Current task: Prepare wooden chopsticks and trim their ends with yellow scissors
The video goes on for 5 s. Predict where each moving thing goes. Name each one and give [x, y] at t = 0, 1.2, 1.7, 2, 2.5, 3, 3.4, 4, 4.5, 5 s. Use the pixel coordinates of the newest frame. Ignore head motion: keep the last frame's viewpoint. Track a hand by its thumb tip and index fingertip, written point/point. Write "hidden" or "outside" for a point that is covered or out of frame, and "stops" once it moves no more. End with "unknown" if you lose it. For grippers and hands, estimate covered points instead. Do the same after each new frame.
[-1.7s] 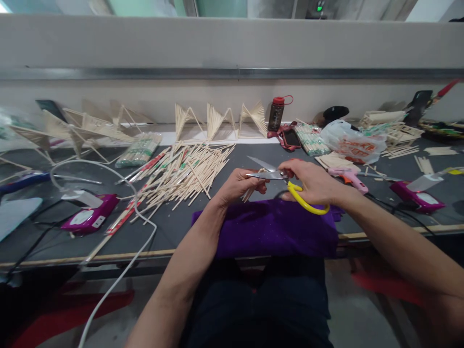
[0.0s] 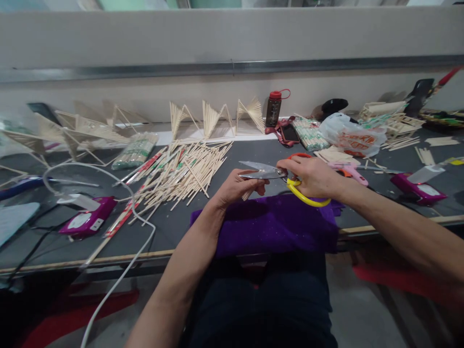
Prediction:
yellow and red handled scissors: [289, 178] [290, 176] [289, 177] [287, 177] [289, 175] [279, 162] [334, 118] [262, 166] [257, 173] [259, 172]
small bunch of wooden chopsticks: [252, 187] [252, 187] [252, 188] [252, 188] [251, 186] [245, 166] [244, 165] [242, 185] stops
left hand: [265, 182]/[267, 184] [264, 180]/[267, 182] [268, 181]/[269, 183] [267, 180]/[269, 184] [266, 178]/[267, 183] [255, 171]/[256, 176] [248, 169]/[247, 174] [196, 145]/[197, 141] [234, 159]/[235, 159] [236, 162]/[238, 161]
right hand: [293, 181]/[279, 170] [292, 178]/[280, 168] [291, 180]/[280, 166] [289, 181]/[277, 168] [293, 177]/[282, 167] [281, 167]/[271, 156] [316, 134]/[314, 120] [261, 171]/[257, 160] [252, 180]/[250, 166] [253, 184]/[251, 166]

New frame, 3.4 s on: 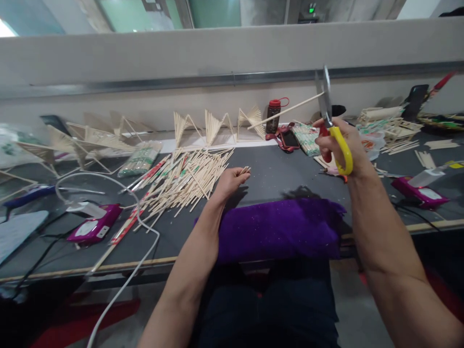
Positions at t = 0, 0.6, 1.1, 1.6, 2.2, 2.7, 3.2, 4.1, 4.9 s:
yellow and red handled scissors: [331, 126] [263, 172] [257, 179] [260, 178] [261, 181] [261, 180] [262, 181] [265, 171] [288, 172]
small bunch of wooden chopsticks: [246, 171] [244, 191] [244, 191] [244, 191] [244, 191] [244, 191] [244, 191] [244, 191] [252, 186]
left hand: [250, 176]/[249, 180] [200, 153]/[201, 149] [236, 166]/[237, 166] [238, 169]/[240, 168] [236, 167]/[237, 171] [238, 170]/[240, 171] [240, 172]/[243, 173] [233, 164]/[236, 156] [260, 194]/[249, 185]
right hand: [315, 141]/[313, 128] [262, 177]/[258, 166] [254, 186]/[252, 172] [255, 190]/[253, 172] [263, 186]/[253, 176] [258, 187]/[255, 174] [263, 187]/[254, 174] [261, 178]/[263, 165] [285, 175]/[286, 168]

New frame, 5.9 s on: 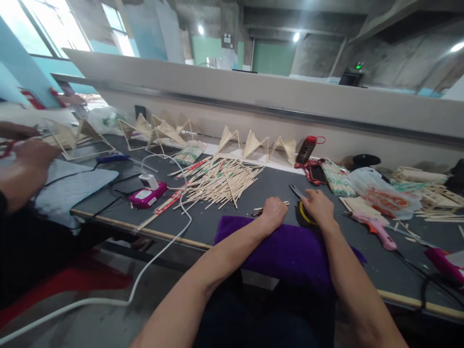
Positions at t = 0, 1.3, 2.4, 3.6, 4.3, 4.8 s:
small bunch of wooden chopsticks: [271, 208] [279, 192] [275, 188] [268, 181] [273, 184] [264, 181]
left hand: [280, 208]/[281, 210] [284, 195]/[286, 198] [279, 186]/[278, 188] [275, 179]/[274, 181] [279, 183]/[277, 183] [270, 179]/[269, 179]
right hand: [304, 196]/[306, 191] [281, 187]/[281, 192] [286, 184]/[284, 188] [282, 174]/[282, 174] [383, 198]/[383, 195] unknown

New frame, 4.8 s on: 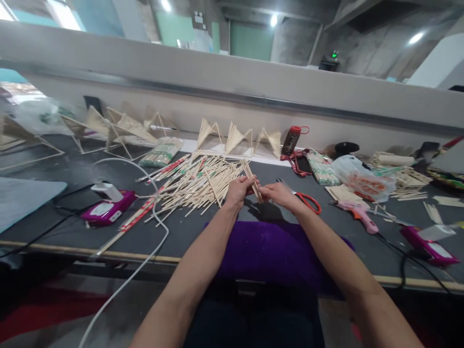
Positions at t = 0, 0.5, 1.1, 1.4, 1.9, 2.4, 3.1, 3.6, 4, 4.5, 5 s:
left hand: [257, 178]/[257, 178] [260, 176]/[259, 175] [253, 173]/[256, 173] [250, 175]/[253, 175] [243, 174]/[245, 174] [255, 172]/[256, 173] [246, 171]/[249, 171] [248, 171]/[251, 171] stops

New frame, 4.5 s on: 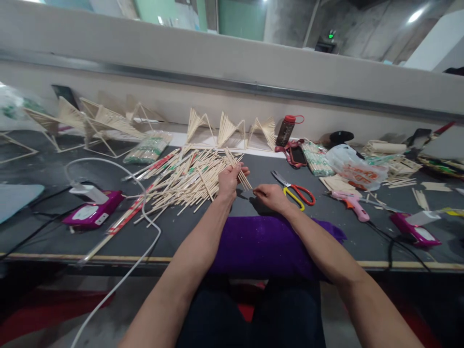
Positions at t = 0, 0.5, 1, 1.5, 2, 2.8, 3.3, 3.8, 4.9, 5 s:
small bunch of wooden chopsticks: [239, 171] [239, 174] [244, 175] [248, 173] [249, 173] [248, 173] [249, 175] [247, 174] [245, 176] [245, 177]
left hand: [242, 164]/[243, 166] [243, 166]/[244, 169] [248, 170]/[249, 172] [252, 170]/[254, 171] [254, 168]/[255, 169] [253, 169]/[254, 171] [253, 169]/[255, 171] [251, 169]/[253, 172] stops

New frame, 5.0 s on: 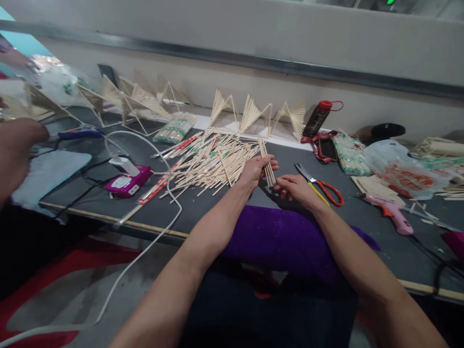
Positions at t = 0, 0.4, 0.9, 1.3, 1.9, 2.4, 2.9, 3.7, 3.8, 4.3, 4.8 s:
small bunch of wooden chopsticks: [267, 164] [271, 158] [269, 157] [274, 165] [297, 172] [293, 174] [289, 172] [291, 173] [290, 173] [273, 166] [274, 165]
left hand: [272, 156]/[274, 158] [277, 154]/[278, 155] [274, 152]/[275, 152] [281, 160]/[282, 164] [300, 182]/[298, 185] [293, 184]/[297, 182] [292, 182]/[293, 182] [294, 183]/[295, 183] [294, 181]/[295, 183] [279, 163]/[281, 164] [280, 165]/[281, 166]
right hand: [276, 181]/[274, 185] [274, 181]/[276, 186] [278, 183]/[277, 185] [291, 173]/[289, 182] [296, 170]/[289, 166] [295, 168]/[291, 171] [289, 167]/[285, 169] [292, 169]/[286, 170] [291, 168]/[286, 170] [288, 176]/[287, 182] [274, 187]/[275, 192]

